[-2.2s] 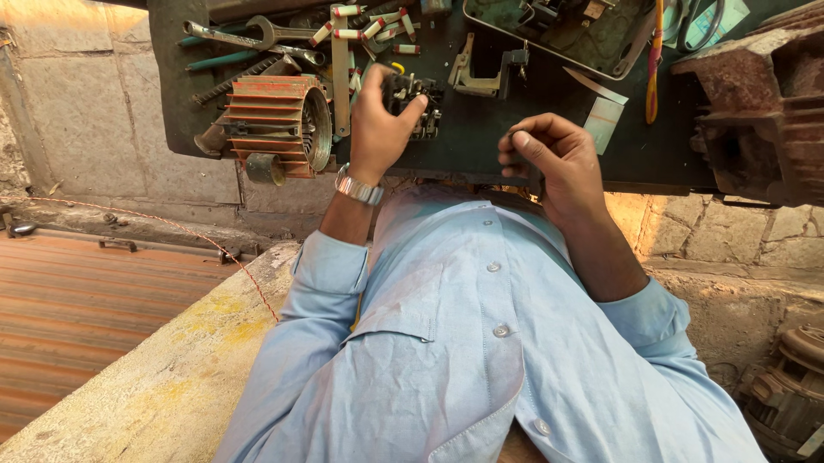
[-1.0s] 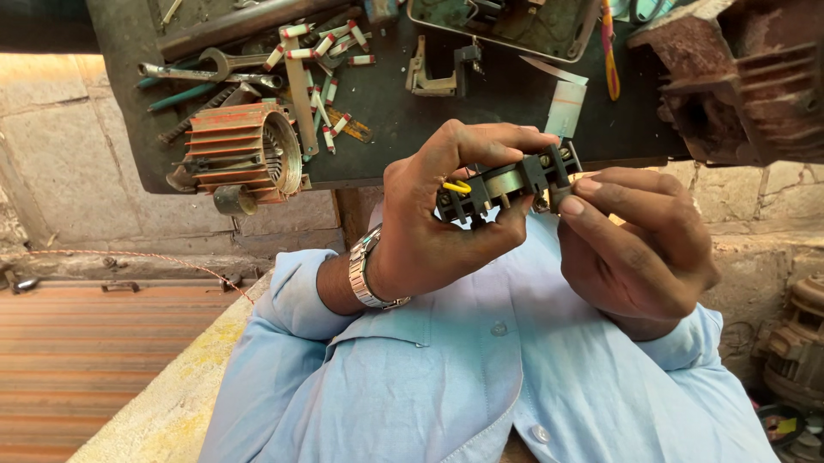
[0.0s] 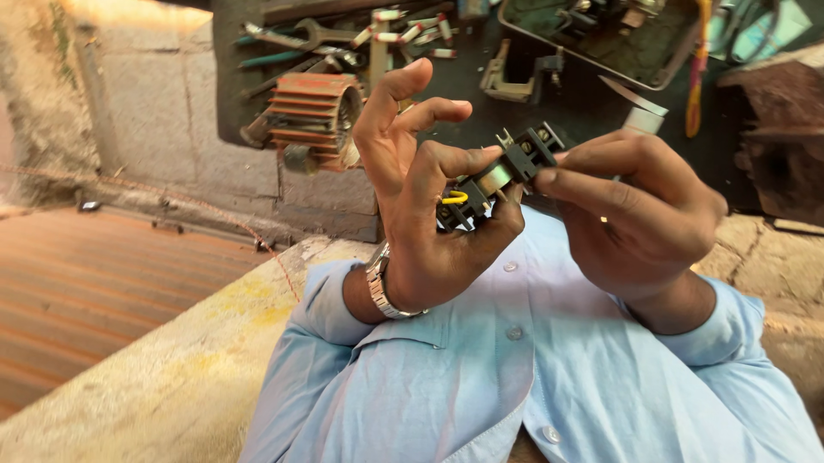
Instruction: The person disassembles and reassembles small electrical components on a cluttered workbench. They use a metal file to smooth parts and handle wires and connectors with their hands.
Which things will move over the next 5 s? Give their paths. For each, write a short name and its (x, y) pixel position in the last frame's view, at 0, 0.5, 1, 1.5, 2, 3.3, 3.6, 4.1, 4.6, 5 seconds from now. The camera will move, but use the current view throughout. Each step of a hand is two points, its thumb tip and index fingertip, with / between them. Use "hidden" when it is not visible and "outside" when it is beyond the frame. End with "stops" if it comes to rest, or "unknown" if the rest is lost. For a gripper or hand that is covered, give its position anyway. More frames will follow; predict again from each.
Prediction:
black contactor block with yellow wire: (497, 177) (428, 211) (406, 188) (398, 157) (396, 144) (401, 133) (402, 131) (408, 127) (408, 127) (416, 132)
small dark sandpaper piece: (534, 183) (470, 198) (450, 165) (436, 151) (444, 143) (450, 139) (441, 136) (451, 134) (449, 128) (456, 133)
left hand: (514, 183)/(489, 153) (455, 204)/(414, 188) (430, 186)/(388, 176) (419, 161)/(382, 146) (413, 153)/(379, 124) (420, 142)/(388, 110) (424, 138)/(393, 106) (426, 143)/(398, 105) (429, 139)/(402, 111) (435, 143)/(407, 107)
right hand: (533, 172)/(545, 166) (469, 185)/(480, 176) (462, 149)/(453, 147) (457, 133)/(442, 133) (458, 129)/(450, 130) (466, 129)/(457, 122) (454, 133)/(441, 128) (481, 120)/(464, 112) (455, 127)/(454, 128) (461, 126)/(461, 127)

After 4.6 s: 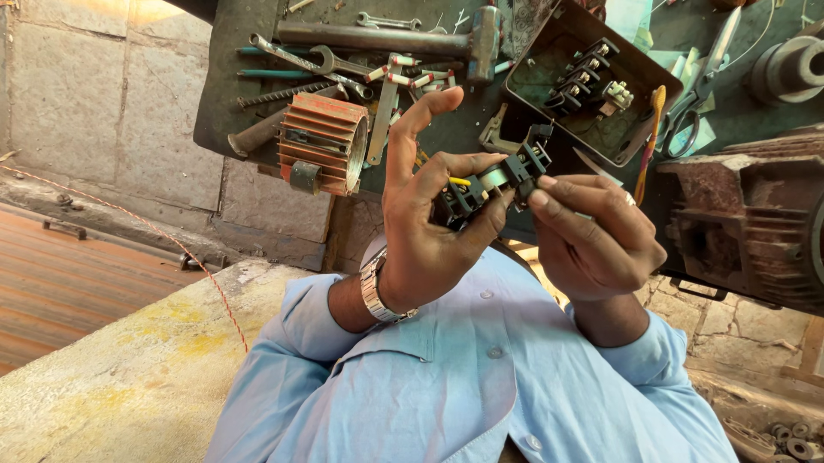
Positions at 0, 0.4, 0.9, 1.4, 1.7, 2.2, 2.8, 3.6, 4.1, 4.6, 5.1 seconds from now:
black contactor block with yellow wire: (492, 183) (500, 189) (501, 188) (500, 191) (498, 187) (509, 190) (529, 194) (538, 200) (537, 201) (535, 195) (541, 199)
small dark sandpaper piece: (527, 190) (531, 196) (532, 197) (538, 198) (533, 192) (541, 197) (561, 203) (566, 212) (563, 214) (575, 205) (573, 206)
left hand: (506, 196)/(494, 169) (511, 201)/(501, 167) (514, 202)/(503, 169) (512, 204)/(505, 173) (506, 202)/(500, 167) (516, 201)/(511, 165) (539, 207)/(539, 166) (549, 211)/(552, 169) (548, 210)/(552, 171) (548, 206)/(547, 172) (549, 211)/(554, 171)
right hand: (527, 189)/(539, 193) (533, 189)/(543, 193) (535, 195)/(543, 195) (536, 195)/(552, 199) (544, 189)/(547, 190) (540, 192)/(551, 198) (557, 197)/(572, 201) (559, 210)/(578, 213) (559, 206)/(577, 213) (567, 206)/(588, 210) (566, 205)/(585, 209)

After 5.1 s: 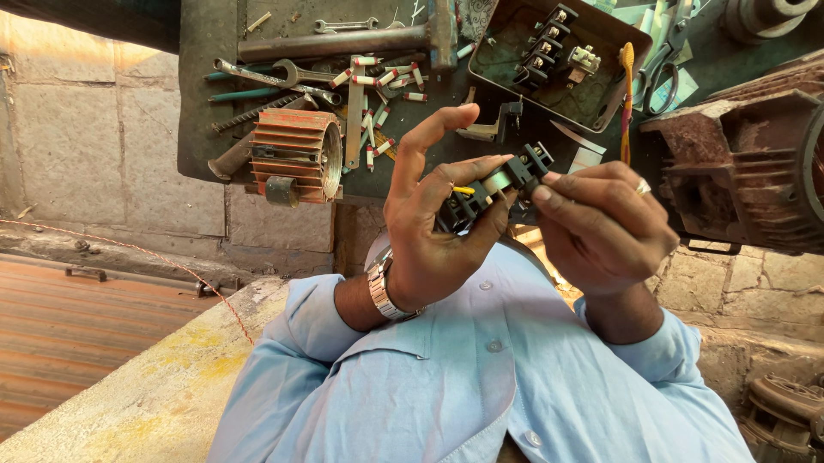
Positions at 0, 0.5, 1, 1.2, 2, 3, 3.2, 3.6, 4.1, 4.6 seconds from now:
black contactor block with yellow wire: (494, 186) (498, 189) (499, 189) (501, 195) (499, 188) (511, 188) (509, 189) (511, 189) (511, 189) (507, 175)
small dark sandpaper piece: (532, 188) (532, 191) (535, 192) (534, 202) (541, 199) (544, 195) (540, 195) (541, 196) (541, 195) (567, 171)
left hand: (507, 196)/(499, 157) (509, 200)/(504, 159) (515, 200)/(509, 161) (516, 203)/(508, 162) (516, 197)/(508, 158) (527, 195)/(517, 158) (526, 196)/(517, 159) (526, 197)/(518, 161) (524, 198)/(519, 161) (448, 129)/(514, 106)
right hand: (527, 187)/(543, 190) (531, 184)/(543, 185) (531, 189)/(544, 193) (531, 195)/(542, 198) (538, 194)/(551, 196) (543, 191)/(552, 193) (539, 186)/(552, 190) (553, 196)/(552, 198) (551, 193)/(556, 190) (559, 176)/(573, 173)

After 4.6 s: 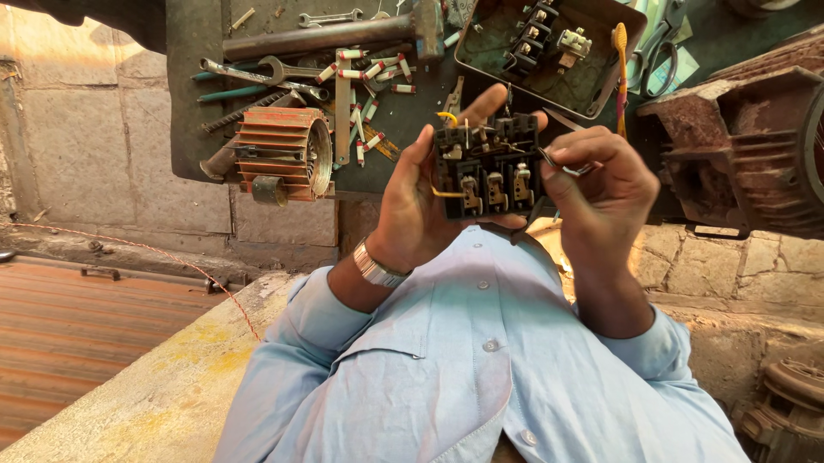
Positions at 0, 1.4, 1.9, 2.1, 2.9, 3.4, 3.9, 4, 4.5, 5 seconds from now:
black contactor block with yellow wire: (488, 167) (495, 175) (497, 181) (496, 181) (495, 182) (497, 181) (499, 181) (498, 182) (503, 198) (503, 202)
small dark sandpaper piece: (554, 159) (495, 190) (504, 188) (500, 191) (501, 192) (508, 191) (505, 193) (507, 187) (562, 168) (562, 174)
left hand: (421, 122)/(493, 93) (476, 153)/(518, 142) (482, 157)/(522, 135) (484, 158)/(522, 142) (482, 157)/(520, 142) (485, 159)/(520, 146) (487, 159)/(523, 143) (486, 156)/(523, 137) (474, 147)/(526, 114) (473, 144)/(530, 117)
right hand: (546, 165)/(559, 161) (503, 195)/(500, 189) (508, 187)/(503, 183) (505, 190)/(506, 186) (504, 196)/(505, 189) (507, 194)/(510, 191) (509, 190)/(511, 184) (517, 182)/(514, 181) (573, 165)/(586, 156) (568, 172)/(583, 167)

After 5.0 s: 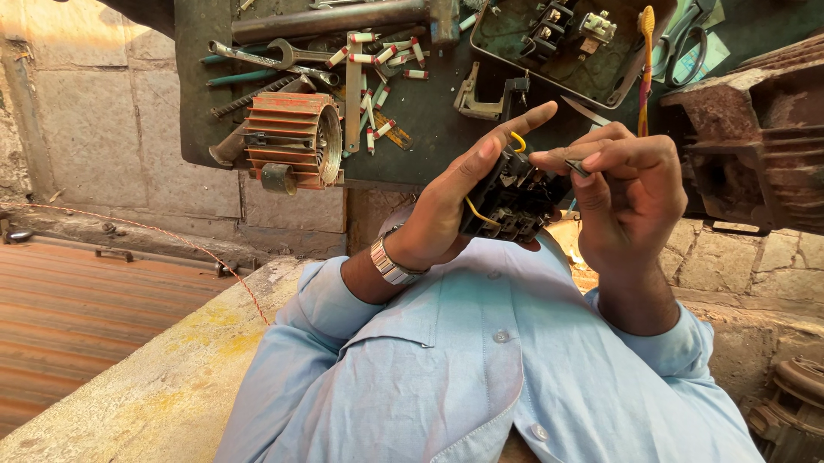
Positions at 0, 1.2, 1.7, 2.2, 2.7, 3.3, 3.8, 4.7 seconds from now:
black contactor block with yellow wire: (514, 195) (512, 184) (512, 178) (486, 177) (410, 180) (314, 156) (286, 151) (305, 152)
small dark sandpaper piece: (577, 167) (518, 185) (518, 183) (489, 196) (420, 187) (307, 163) (286, 154) (301, 151)
left hand: (485, 133)/(544, 107) (498, 153)/(540, 126) (496, 161)/(524, 121) (468, 175)/(494, 134) (395, 174)/(419, 124) (291, 140)/(324, 96) (261, 131)/(309, 100) (282, 133)/(322, 98)
right hand: (583, 166)/(599, 160) (518, 187)/(532, 181) (519, 180)/(526, 179) (487, 187)/(493, 188) (424, 174)/(424, 181) (312, 162)/(307, 158) (301, 152)/(286, 150) (312, 151)/(299, 147)

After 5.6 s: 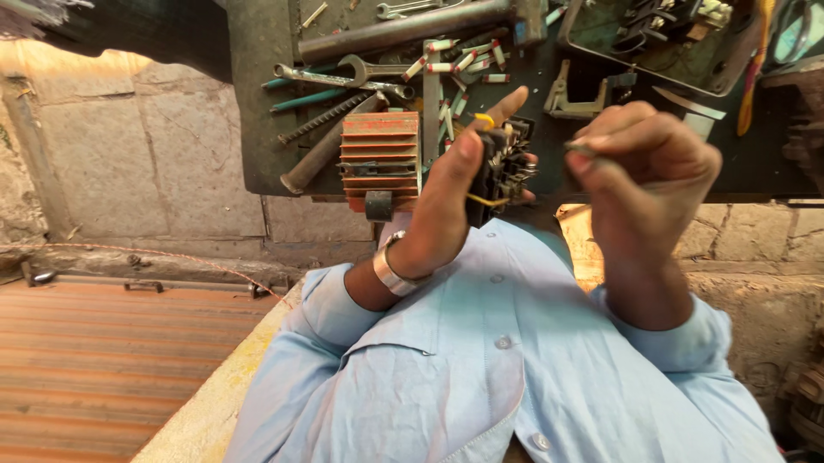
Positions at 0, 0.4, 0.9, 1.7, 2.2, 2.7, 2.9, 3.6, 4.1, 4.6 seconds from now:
black contactor block with yellow wire: (500, 167) (492, 173) (489, 174) (544, 190) (539, 186) (548, 180) (533, 168) (363, 155) (457, 175) (656, 210)
small dark sandpaper piece: (578, 148) (590, 123) (567, 183) (551, 194) (545, 199) (549, 194) (580, 176) (561, 145) (553, 130) (553, 130)
flat metal file: (431, 103) (431, 103) (431, 103) (431, 103) (431, 103) (431, 103) (431, 103) (455, 102) (655, 110) (813, 218)
left hand: (468, 130)/(513, 95) (436, 112)/(528, 108) (431, 124)/(513, 104) (518, 170)/(565, 114) (519, 185)/(544, 106) (538, 197)/(545, 103) (507, 179)/(522, 87) (299, 165)/(343, 87) (407, 141)/(486, 111) (643, 148)/(707, 156)
right hand: (579, 146)/(591, 147) (582, 115)/(597, 115) (581, 181)/(584, 151) (546, 195)/(565, 191) (540, 193)/(561, 191) (547, 196)/(566, 202) (586, 172)/(607, 172) (455, 72)/(451, 74) (620, 112)/(636, 80) (742, 199)/(767, 183)

